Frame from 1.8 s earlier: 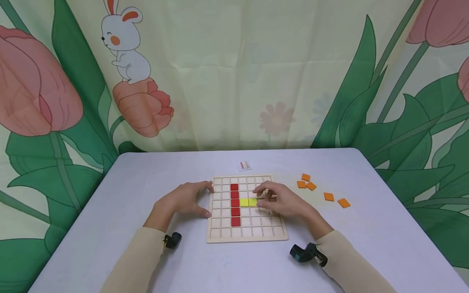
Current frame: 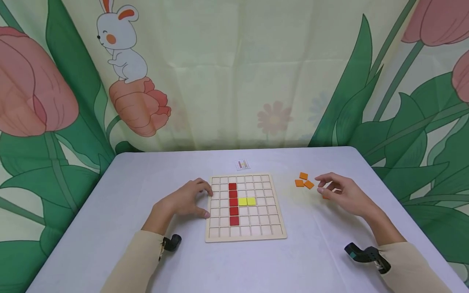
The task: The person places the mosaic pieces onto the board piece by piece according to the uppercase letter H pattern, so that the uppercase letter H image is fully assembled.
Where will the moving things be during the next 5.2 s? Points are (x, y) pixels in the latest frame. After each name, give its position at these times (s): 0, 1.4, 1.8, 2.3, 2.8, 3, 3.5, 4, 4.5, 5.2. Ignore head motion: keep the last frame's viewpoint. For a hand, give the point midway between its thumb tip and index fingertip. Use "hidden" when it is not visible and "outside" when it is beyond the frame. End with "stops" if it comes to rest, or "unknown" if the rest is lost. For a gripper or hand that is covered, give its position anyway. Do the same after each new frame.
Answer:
orange square tile: (342, 201) (342, 201) (342, 201) (341, 201) (339, 198) (340, 194) (334, 189) (321, 185) (305, 178) (279, 177)
right hand: (320, 186) (340, 193) (341, 195) (341, 200) (341, 198) (341, 195) (335, 190) (323, 186) (306, 180) (280, 179)

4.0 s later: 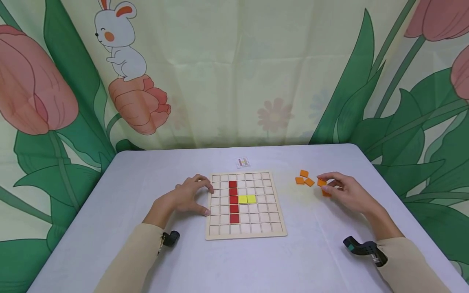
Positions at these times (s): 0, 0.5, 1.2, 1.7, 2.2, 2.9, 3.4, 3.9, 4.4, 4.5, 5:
orange square tile: (322, 183) (305, 176) (279, 176) (268, 177) (261, 179) (259, 182) stops
right hand: (323, 184) (307, 178) (280, 177) (269, 178) (262, 179) (260, 183) (260, 183) (262, 183) (279, 182) (283, 182) (298, 187)

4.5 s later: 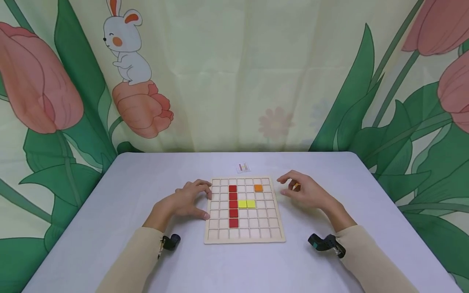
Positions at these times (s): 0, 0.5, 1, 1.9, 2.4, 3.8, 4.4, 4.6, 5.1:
orange square tile: (326, 199) (326, 199) (326, 199) (326, 199) (325, 198) (313, 190) (305, 180) (299, 184) (284, 187)
right hand: (282, 188) (297, 193) (312, 196) (327, 198) (327, 200) (315, 191) (307, 189) (300, 188) (286, 189)

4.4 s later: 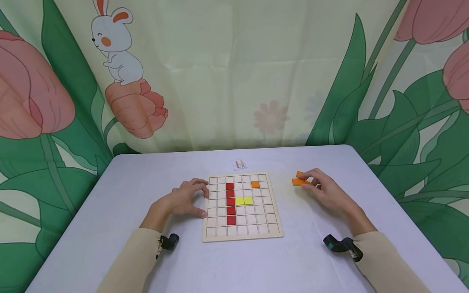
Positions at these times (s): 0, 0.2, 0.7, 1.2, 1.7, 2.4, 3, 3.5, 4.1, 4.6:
orange square tile: (301, 175) (296, 180) (280, 183) (270, 184) (260, 186) (256, 189) stops
right hand: (303, 184) (297, 183) (283, 185) (271, 185) (261, 187) (256, 190) (257, 191) (258, 192) (261, 190) (273, 186)

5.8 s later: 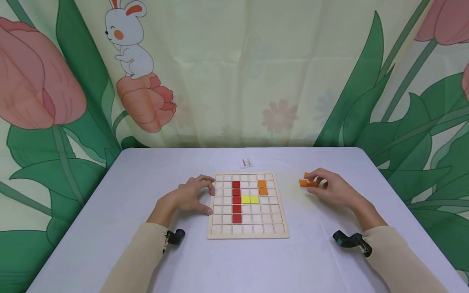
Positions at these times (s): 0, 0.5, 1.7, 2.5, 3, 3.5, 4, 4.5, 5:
orange square tile: (313, 184) (313, 184) (314, 186) (310, 178) (304, 179) (292, 180) (279, 184) (272, 191) (268, 197)
right hand: (310, 186) (314, 183) (314, 186) (312, 180) (304, 180) (291, 182) (280, 185) (272, 193) (268, 199)

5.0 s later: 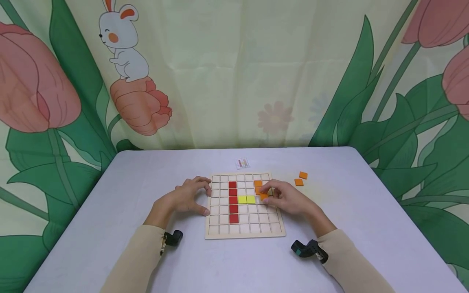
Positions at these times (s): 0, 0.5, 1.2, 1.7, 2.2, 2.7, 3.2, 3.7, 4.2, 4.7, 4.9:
right hand: (264, 199) (260, 199) (261, 198) (269, 193) (282, 187) (293, 183) (299, 182) (301, 182) (301, 183) (301, 186) (299, 186)

